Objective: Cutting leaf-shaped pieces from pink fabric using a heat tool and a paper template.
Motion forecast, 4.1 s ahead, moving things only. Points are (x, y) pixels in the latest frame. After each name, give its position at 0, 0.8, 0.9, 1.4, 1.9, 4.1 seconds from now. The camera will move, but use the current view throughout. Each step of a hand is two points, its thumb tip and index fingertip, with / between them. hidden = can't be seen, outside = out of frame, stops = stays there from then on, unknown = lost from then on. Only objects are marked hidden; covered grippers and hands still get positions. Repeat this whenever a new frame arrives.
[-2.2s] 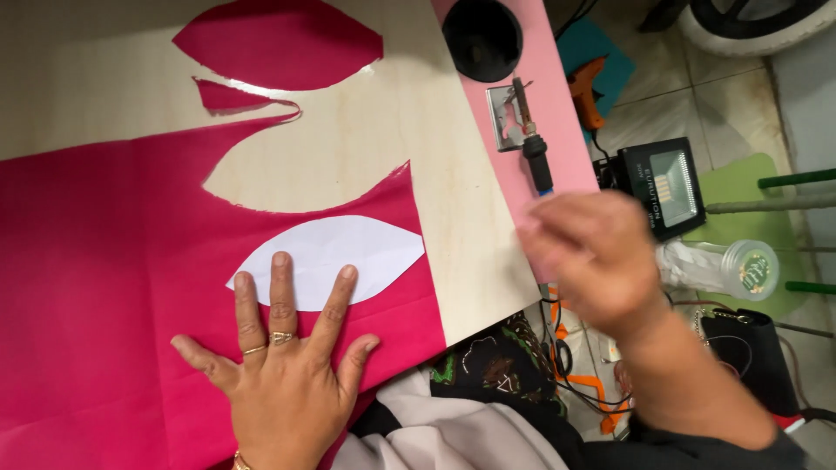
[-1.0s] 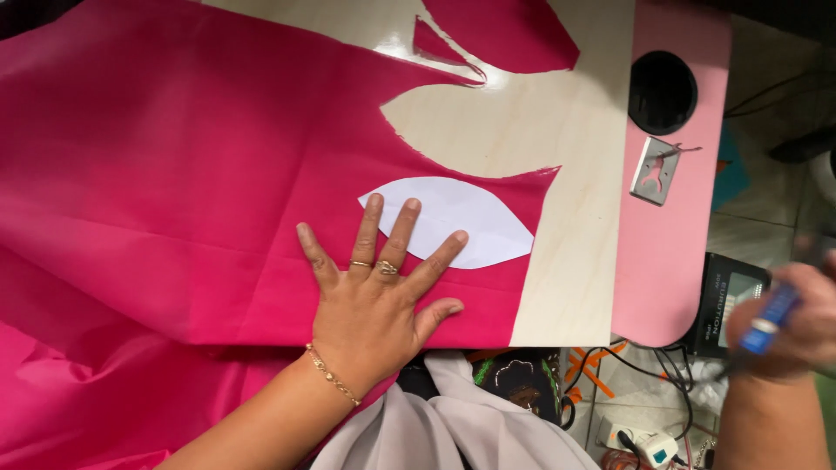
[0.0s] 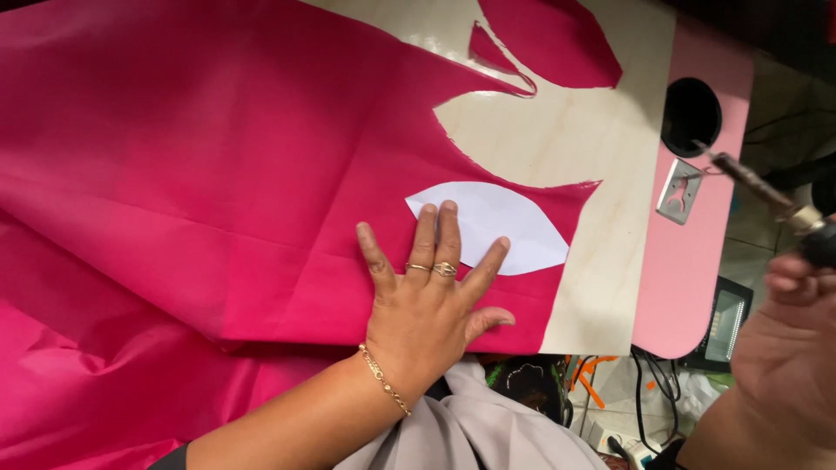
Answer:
blue and black soldering iron: (820, 243) (545, 154) (540, 152) (513, 147) (504, 143) (799, 274)
white leaf-shaped paper template: (489, 227) (489, 227) (489, 227) (489, 227) (489, 227) (514, 243)
left hand: (518, 327)/(510, 236) (525, 326)/(507, 224) (525, 326)/(505, 223) (525, 329)/(503, 222) (524, 327)/(501, 223) (501, 237)/(499, 257)
right hand: outside/(834, 273) (487, 161)/(506, 157) (487, 159)/(503, 154) (460, 157)/(481, 151) (454, 154)/(474, 151) (811, 274)/(789, 286)

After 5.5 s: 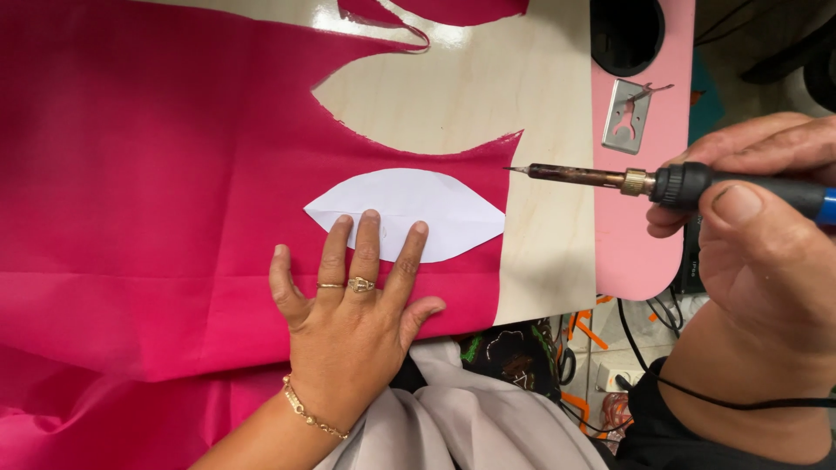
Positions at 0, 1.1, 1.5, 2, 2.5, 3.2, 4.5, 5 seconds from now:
blue and black soldering iron: (745, 192) (617, 175) (456, 153) (350, 170) (338, 165) (324, 175) (324, 172) (325, 165)
left hand: (451, 300)/(420, 225) (453, 302)/(411, 223) (461, 318)/(401, 225) (454, 317)/(396, 227) (453, 309)/(392, 228) (456, 313)/(389, 236) (455, 311)/(389, 229) (454, 310)/(392, 227)
right hand: (727, 195)/(731, 164) (567, 175)/(587, 166) (394, 153)/(416, 138) (302, 184)/(315, 175) (290, 180)/(307, 166) (277, 189)/(299, 179) (280, 189)/(296, 176) (282, 183)/(300, 174)

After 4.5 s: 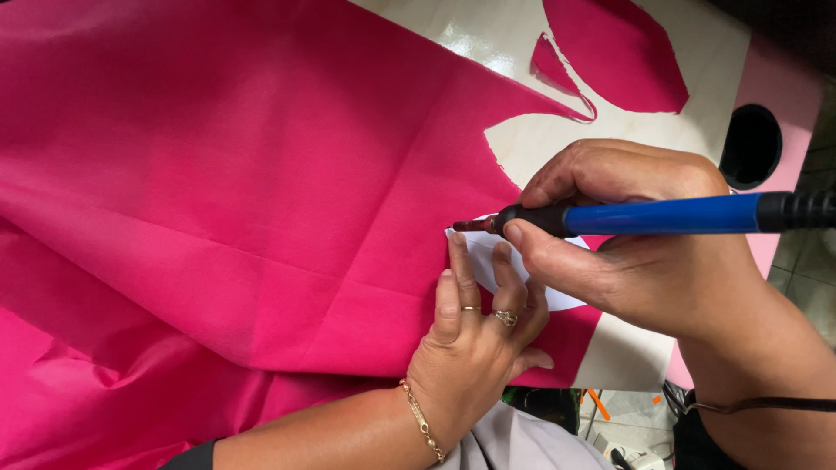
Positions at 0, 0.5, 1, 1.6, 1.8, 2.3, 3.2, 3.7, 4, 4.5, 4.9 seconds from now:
blue and black soldering iron: (568, 221) (572, 215) (585, 209) (601, 200) (605, 198) (622, 192) (651, 192) (666, 194) (675, 195) (691, 198) (701, 200)
left hand: (554, 359)/(533, 270) (553, 358)/(535, 269) (557, 361)/(539, 270) (558, 360)/(544, 267) (558, 360)/(542, 268) (560, 363)/(547, 266) (566, 364)/(544, 264) (563, 358)/(556, 253) (565, 359)/(553, 255) (567, 356)/(558, 255) (567, 356)/(563, 254)
right hand: (509, 222)/(533, 215) (515, 217)/(537, 214) (530, 212)/(553, 212) (542, 205)/(565, 205) (544, 202)/(568, 199) (560, 197)/(584, 194) (590, 196)/(613, 193) (604, 198)/(629, 199) (616, 199)/(636, 202) (633, 199)/(651, 206) (646, 200)/(661, 206)

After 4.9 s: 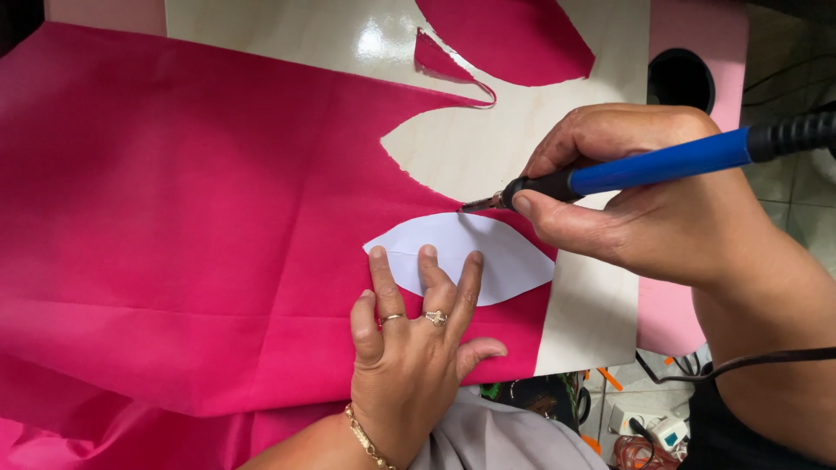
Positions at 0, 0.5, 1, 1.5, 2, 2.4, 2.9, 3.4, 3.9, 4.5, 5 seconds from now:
blue and black soldering iron: (571, 183) (573, 185) (593, 190) (617, 201) (614, 205) (617, 212) (625, 214) (640, 220) (653, 228) (663, 242) (672, 252)
left hand: (514, 351)/(476, 255) (516, 351)/(478, 255) (519, 353)/(481, 254) (527, 351)/(483, 253) (527, 353)/(481, 252) (521, 352)/(504, 246) (517, 353)/(500, 243) (518, 351)/(502, 243) (520, 349)/(505, 241) (515, 337)/(507, 241) (490, 301)/(500, 239)
right hand: (520, 192)/(536, 195) (519, 193)/(541, 197) (538, 199)/(560, 199) (562, 207)/(582, 200) (561, 212)/(583, 209) (564, 215)/(589, 212) (573, 217)/(595, 214) (590, 221)/(612, 221) (600, 228)/(625, 225) (611, 239)/(639, 237) (618, 244)/(646, 242)

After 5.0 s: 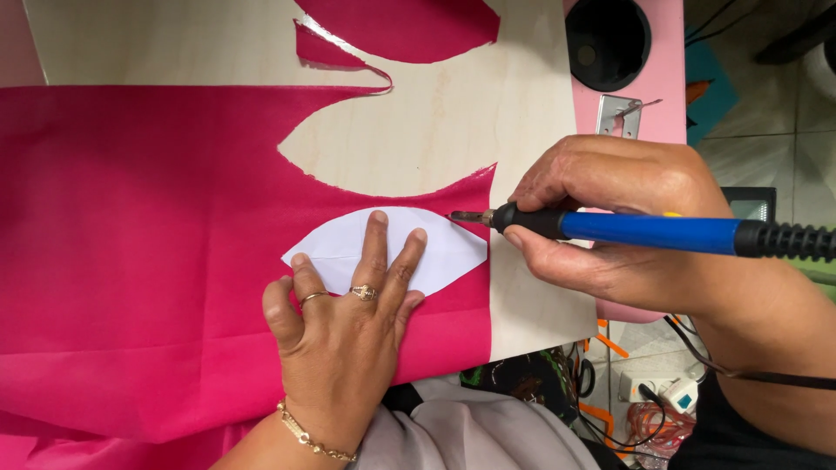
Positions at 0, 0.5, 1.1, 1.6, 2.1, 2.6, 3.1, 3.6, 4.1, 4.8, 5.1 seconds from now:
blue and black soldering iron: (562, 225) (566, 231) (574, 236) (583, 245) (592, 248) (591, 246) (597, 252) (603, 256) (610, 260) (616, 264) (617, 267)
left hand: (424, 294)/(416, 230) (415, 290)/(425, 225) (406, 288)/(431, 222) (403, 292)/(430, 225) (405, 291)/(430, 224) stops
right hand: (506, 224)/(534, 217) (511, 229)/(541, 222) (519, 235)/(548, 229) (526, 243)/(561, 236) (533, 246)/(562, 243) (531, 243)/(548, 238) (540, 251)/(558, 243) (546, 256)/(565, 248) (549, 256)/(572, 251) (557, 263)/(578, 254) (557, 262)/(580, 258)

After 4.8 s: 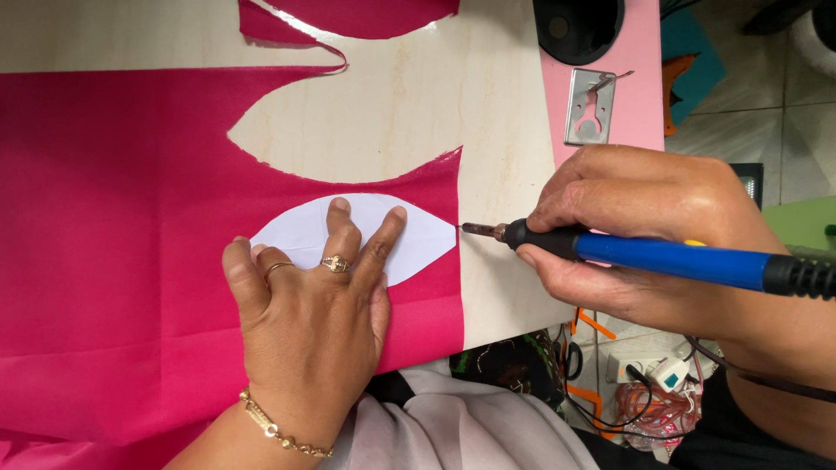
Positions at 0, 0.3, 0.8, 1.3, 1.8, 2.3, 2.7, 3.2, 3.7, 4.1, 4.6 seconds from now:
blue and black soldering iron: (577, 245) (579, 248) (586, 251) (724, 333) (650, 429) outside outside (704, 452) (491, 469) outside (285, 460)
left hand: (379, 280)/(395, 211) (379, 280)/(395, 212) (373, 280)/(392, 211) (363, 269)/(376, 211) (302, 244)/(320, 233) (293, 257)/(348, 223) (288, 251)/(295, 251) (292, 235)/(353, 238) (295, 259)/(318, 249) (276, 264)/(302, 243) (276, 262)/(298, 239)
right hand: (518, 246)/(539, 236) (518, 245)/(541, 240) (522, 247)/(544, 240) (649, 324)/(683, 294) (583, 405)/(615, 390) outside outside (641, 408)/(693, 408) unknown

